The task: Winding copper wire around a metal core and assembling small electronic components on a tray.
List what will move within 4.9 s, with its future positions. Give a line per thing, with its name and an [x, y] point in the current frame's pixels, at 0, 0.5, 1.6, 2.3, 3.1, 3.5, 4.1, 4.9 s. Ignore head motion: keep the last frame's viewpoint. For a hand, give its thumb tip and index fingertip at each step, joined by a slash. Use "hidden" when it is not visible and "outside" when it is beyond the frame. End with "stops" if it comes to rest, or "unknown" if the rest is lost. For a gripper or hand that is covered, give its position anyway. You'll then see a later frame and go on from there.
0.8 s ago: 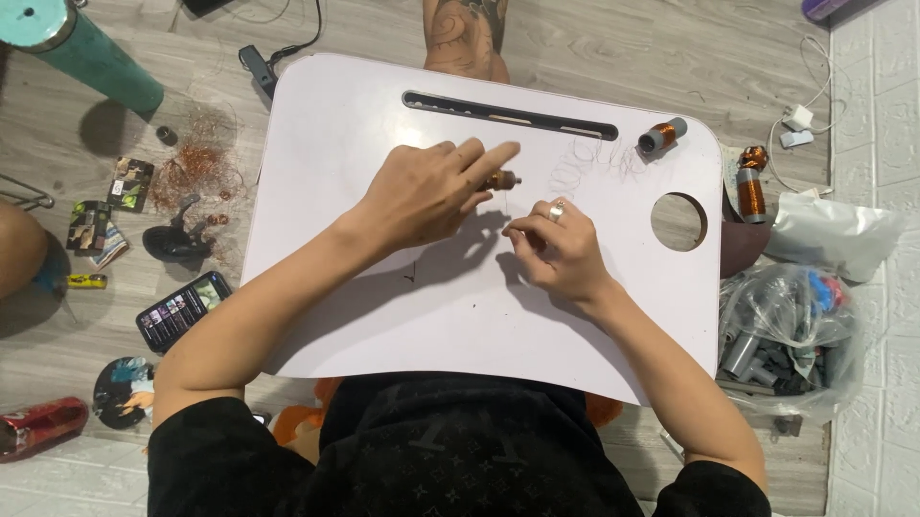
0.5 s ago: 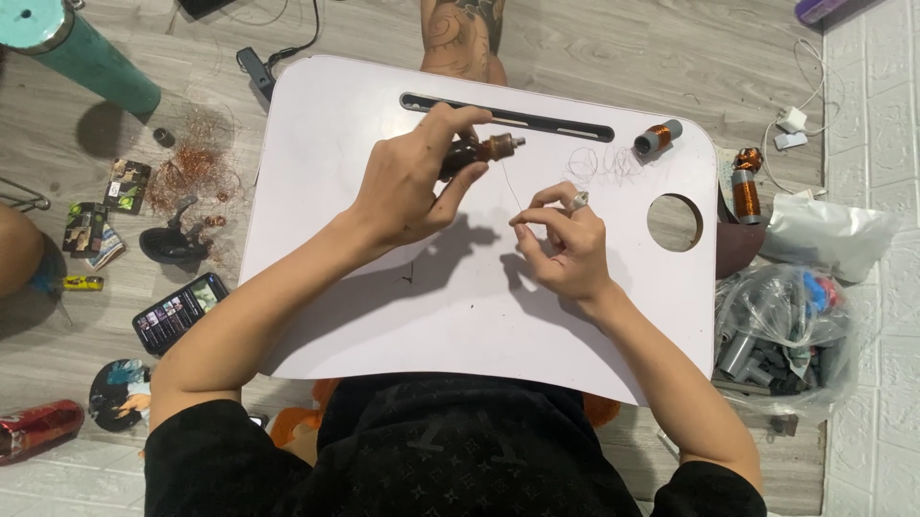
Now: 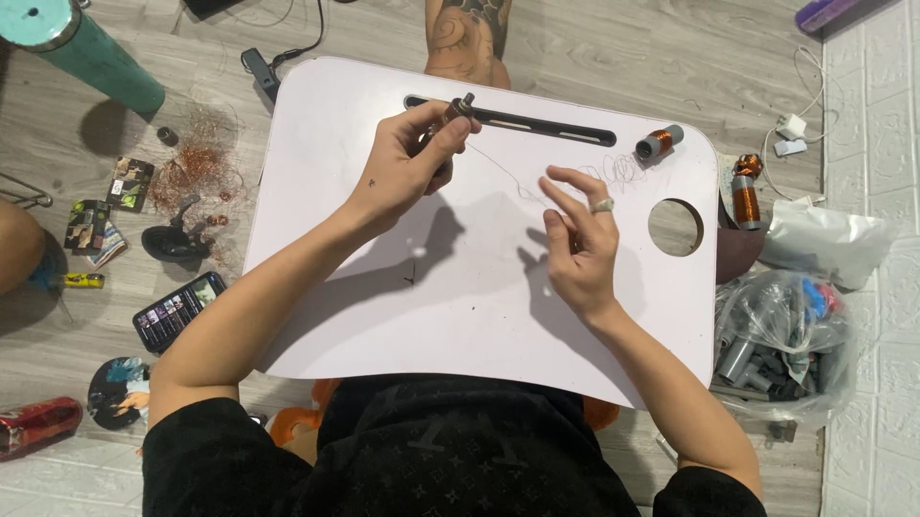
copper-wound motor armature: [444, 134] [369, 72] [450, 156] [469, 190] [467, 168] [453, 159] [470, 182] [447, 158]
thin curly copper wire strand: [535, 194] [531, 192] [523, 201] [523, 210] [528, 211] [524, 210] [525, 204] [518, 210]
left hand: [466, 127]/[475, 135] [390, 64]/[399, 76] [494, 179]/[475, 160] [506, 217]/[493, 193] [500, 190]/[490, 169] [496, 173]/[478, 158] [498, 171]/[488, 173] [489, 165]/[468, 155]
right hand: [546, 214]/[539, 182] [537, 208]/[533, 198] [526, 215]/[528, 208] [526, 215]/[522, 211] [512, 231]/[503, 221] [516, 230]/[510, 218] [499, 237]/[499, 228] [519, 237]/[508, 237]

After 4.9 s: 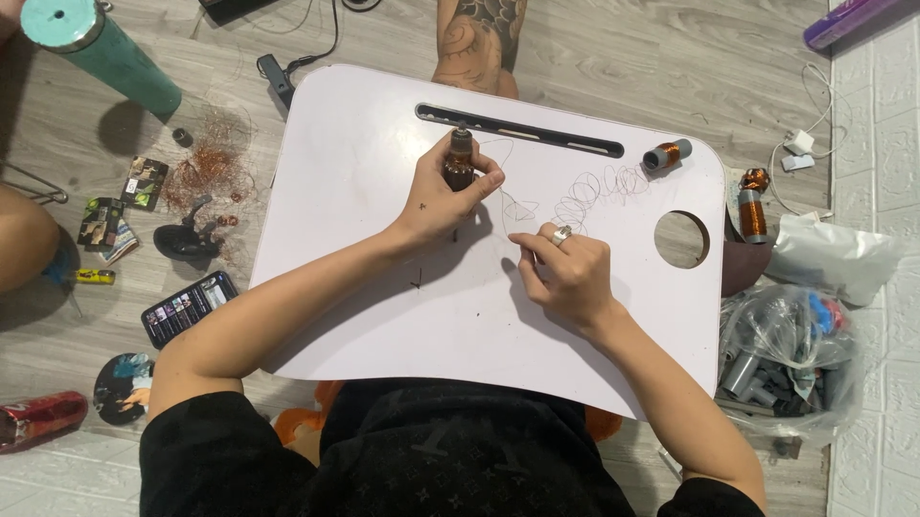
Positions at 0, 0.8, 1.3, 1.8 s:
thin curly copper wire strand: [528, 217] [542, 209] [544, 213] [556, 201]
left hand: [500, 171]/[479, 162] [510, 195]/[495, 169] [509, 191]/[490, 166] [512, 200]/[497, 168]
right hand: [528, 243]/[517, 243] [540, 219]/[536, 226] [544, 215]/[541, 224] [564, 207]/[558, 208]

